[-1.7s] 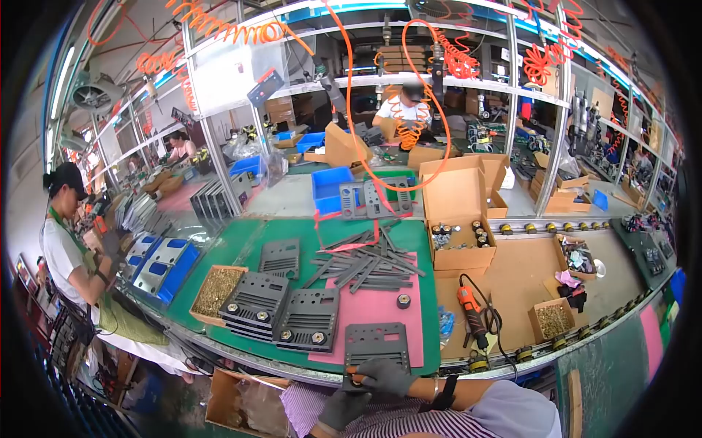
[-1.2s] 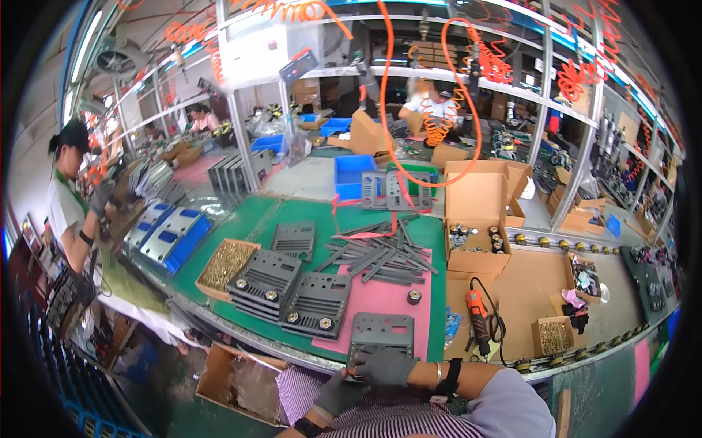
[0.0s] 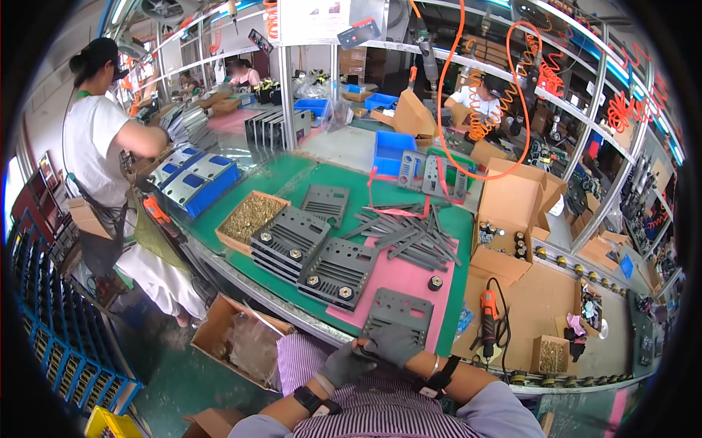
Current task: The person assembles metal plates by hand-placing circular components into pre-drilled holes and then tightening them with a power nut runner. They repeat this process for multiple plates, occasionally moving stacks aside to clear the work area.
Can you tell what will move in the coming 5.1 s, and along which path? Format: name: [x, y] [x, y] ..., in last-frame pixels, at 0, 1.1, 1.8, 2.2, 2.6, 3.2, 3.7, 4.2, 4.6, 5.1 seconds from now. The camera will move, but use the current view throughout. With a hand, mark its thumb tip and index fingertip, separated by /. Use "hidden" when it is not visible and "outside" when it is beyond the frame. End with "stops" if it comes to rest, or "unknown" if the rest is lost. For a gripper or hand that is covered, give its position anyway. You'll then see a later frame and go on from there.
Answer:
gray slotted metal plate: [397, 321] [400, 321] [394, 315] [397, 307] [397, 307] [397, 307] [402, 306] [399, 308] [395, 312] [392, 313]
round black terminal with brass nut: [361, 345] [370, 345] [368, 332] stops
round black terminal with brass nut: [435, 283] [435, 283] [443, 279] [396, 322] [389, 322] [391, 338] [366, 353] [376, 365] stops
left hand: [374, 365]/[378, 356] [357, 340]/[375, 337] [355, 326]/[348, 337] [368, 335]/[365, 324] [375, 335]/[370, 323] [389, 349]/[389, 338] [356, 332]/[371, 330] [370, 347]/[380, 348] [363, 345]/[375, 345] [366, 355]/[379, 361]
right hand: [366, 346]/[376, 341] [372, 351]/[376, 338] [438, 285]/[441, 273] [409, 329]/[399, 309] [399, 332]/[390, 315] [398, 327]/[382, 332] [382, 344]/[385, 327] [383, 355]/[382, 343] [382, 361]/[378, 341] [384, 332]/[378, 318]

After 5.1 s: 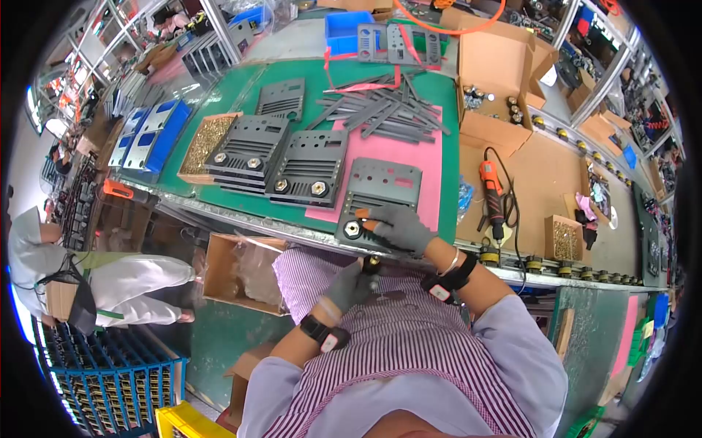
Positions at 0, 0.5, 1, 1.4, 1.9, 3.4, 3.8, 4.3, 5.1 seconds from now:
gray slotted metal plate: [381, 200] [371, 227] [374, 213] [377, 210] [378, 211] [377, 211] [376, 212] [377, 206] [316, 158]
round black terminal with brass nut: [352, 229] [338, 235] [338, 232] [339, 235] [340, 236] [342, 233] [341, 232] [340, 232] [282, 181]
round black terminal with brass nut: [372, 264] [375, 260] [368, 257] [377, 257] [377, 259] [379, 257] [382, 250] [377, 252] [320, 186]
left hand: [360, 257]/[377, 261] [366, 262]/[376, 263] [362, 260]/[379, 251] [366, 257]/[384, 251] [369, 254]/[386, 252] [361, 254]/[385, 251] [361, 253]/[385, 249] [363, 256]/[391, 252] [347, 260]/[360, 261]
right hand: [370, 226]/[362, 211] [376, 226]/[365, 219] [382, 263]/[368, 246] [386, 262]/[377, 251] [386, 261]/[378, 253] [389, 251]/[392, 242] [389, 249]/[393, 243] [381, 270]/[375, 241] [328, 195]/[315, 184]

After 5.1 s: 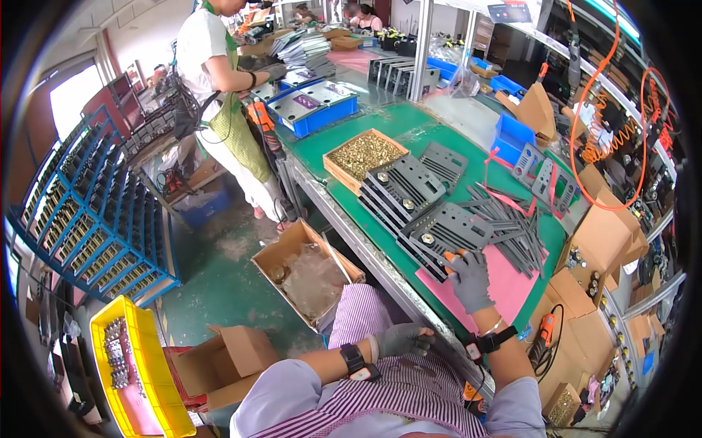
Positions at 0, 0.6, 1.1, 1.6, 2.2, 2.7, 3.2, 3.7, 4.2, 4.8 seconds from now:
gray slotted metal plate: [442, 164] [442, 164] [442, 164] [442, 164] [443, 166] [489, 133] [511, 287] [486, 301] [476, 298] [476, 298]
round black terminal with brass nut: [428, 238] [437, 224] [418, 230] stops
round black terminal with brass nut: hidden hidden hidden hidden hidden hidden hidden [534, 302] [529, 301] [517, 286]
left hand: [426, 328]/[433, 335] [453, 325]/[456, 314] [461, 317]/[468, 299] [474, 262]/[480, 254] [450, 191]/[444, 187] [500, 139]/[488, 137] [506, 334]/[513, 325] [472, 350]/[479, 343] [251, 123]/[246, 115] [352, 325]/[350, 328]
right hand: [454, 273]/[451, 259] [458, 264]/[458, 252] [434, 275]/[438, 256] [570, 287]/[579, 276] [587, 278]/[593, 276] [574, 276]/[582, 263] [590, 265]/[594, 255] [532, 314]/[537, 297] [526, 306]/[530, 295] [516, 297]/[522, 284]

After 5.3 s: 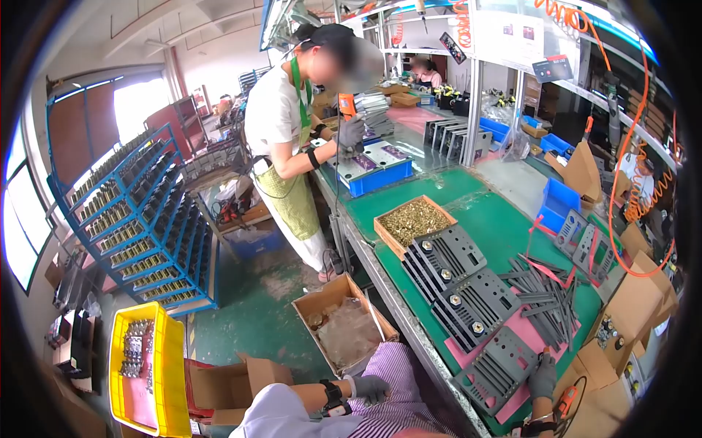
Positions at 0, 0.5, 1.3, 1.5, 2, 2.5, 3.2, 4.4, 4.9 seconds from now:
round black terminal with brass nut: hidden hidden hidden hidden hidden [537, 386] [519, 385] [460, 391] [462, 388]
left hand: [387, 390]/[387, 397] [392, 388]/[389, 397] [392, 387]/[389, 396] [390, 388]/[389, 396] [389, 387]/[388, 396] [387, 386]/[386, 396] [499, 391]/[511, 382] [458, 378]/[465, 393] [458, 378]/[466, 392]
right hand: [537, 367]/[548, 348] [536, 367]/[546, 348] [537, 367]/[545, 349] [536, 366]/[545, 350] [538, 369]/[550, 351] [535, 384]/[542, 378] [528, 392]/[524, 378] [469, 398]/[476, 385] [472, 395]/[480, 384]

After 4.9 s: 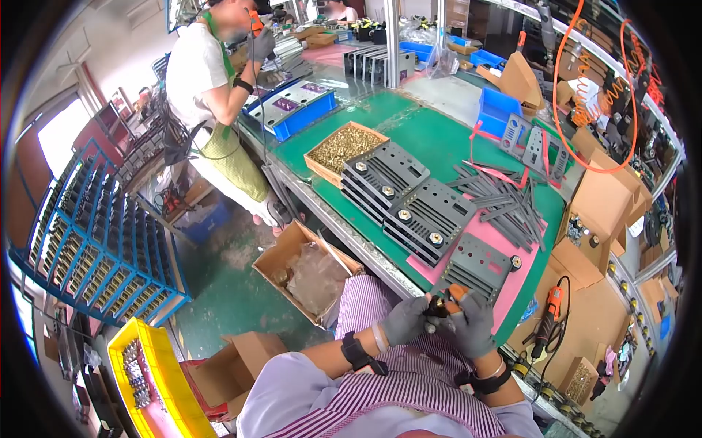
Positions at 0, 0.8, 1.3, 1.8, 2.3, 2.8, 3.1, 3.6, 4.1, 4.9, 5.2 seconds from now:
gray slotted metal plate: [474, 274] [458, 296] [462, 288] [468, 284] [467, 282] [467, 281] [467, 282] [467, 282] [467, 282] [465, 292] [471, 282]
round black terminal with brass nut: [438, 306] [431, 311] [432, 305] [431, 301] [432, 299] [434, 300] [436, 300] [437, 300] [432, 297] [439, 302] [443, 289]
round black terminal with brass nut: [516, 262] [516, 262] [516, 262] [516, 262] [516, 262] [516, 262] [516, 262] [516, 262] [516, 262] [515, 263] [534, 260]
left hand: [430, 296]/[444, 309] [423, 308]/[432, 312] [422, 304]/[434, 301] [427, 291]/[439, 295] [427, 292]/[440, 295] [428, 290]/[440, 296] [429, 295]/[439, 300] [427, 291]/[439, 298] [428, 291]/[438, 300] [428, 298]/[436, 315] [433, 288]/[431, 285]
right hand: [451, 310]/[455, 297] [450, 318]/[448, 305] [445, 310]/[444, 299] [443, 313]/[438, 301] [442, 310]/[442, 298] [441, 302]/[448, 295] [445, 298]/[454, 296] [445, 305]/[451, 300] [437, 304]/[445, 295] [509, 270]/[518, 255] [544, 264]/[537, 249]

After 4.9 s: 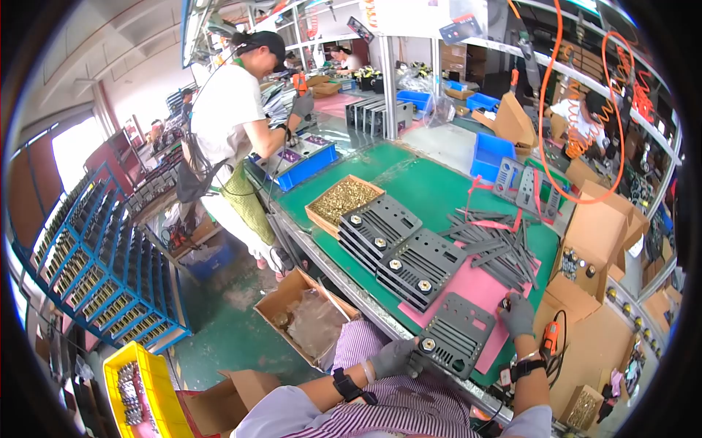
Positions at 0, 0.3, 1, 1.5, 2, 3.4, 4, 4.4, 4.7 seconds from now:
gray slotted metal plate: [455, 334] [461, 325] [468, 311] [468, 311] [468, 311] [449, 346] [441, 346] [438, 343] [447, 332]
round black terminal with brass nut: [428, 344] [433, 332] hidden hidden hidden [415, 352] [411, 348] [410, 343] [415, 342]
round black terminal with brass nut: [506, 303] [520, 299] [466, 331] [434, 345] [429, 341] hidden [437, 377] [432, 374] [438, 367]
left hand: [417, 340]/[425, 356] [422, 332]/[422, 329] [456, 341]/[456, 333] [434, 334]/[450, 342] [431, 336]/[444, 340] [422, 384]/[436, 374] [427, 390]/[435, 383] [425, 377]/[436, 374] [432, 371]/[442, 367]
right hand: [500, 311]/[509, 296] [528, 302]/[523, 288] [464, 343]/[471, 326] [443, 351]/[445, 345] [443, 354]/[446, 343] [432, 352]/[428, 342] [442, 342]/[437, 334] [441, 345]/[439, 334] [445, 372]/[441, 356]

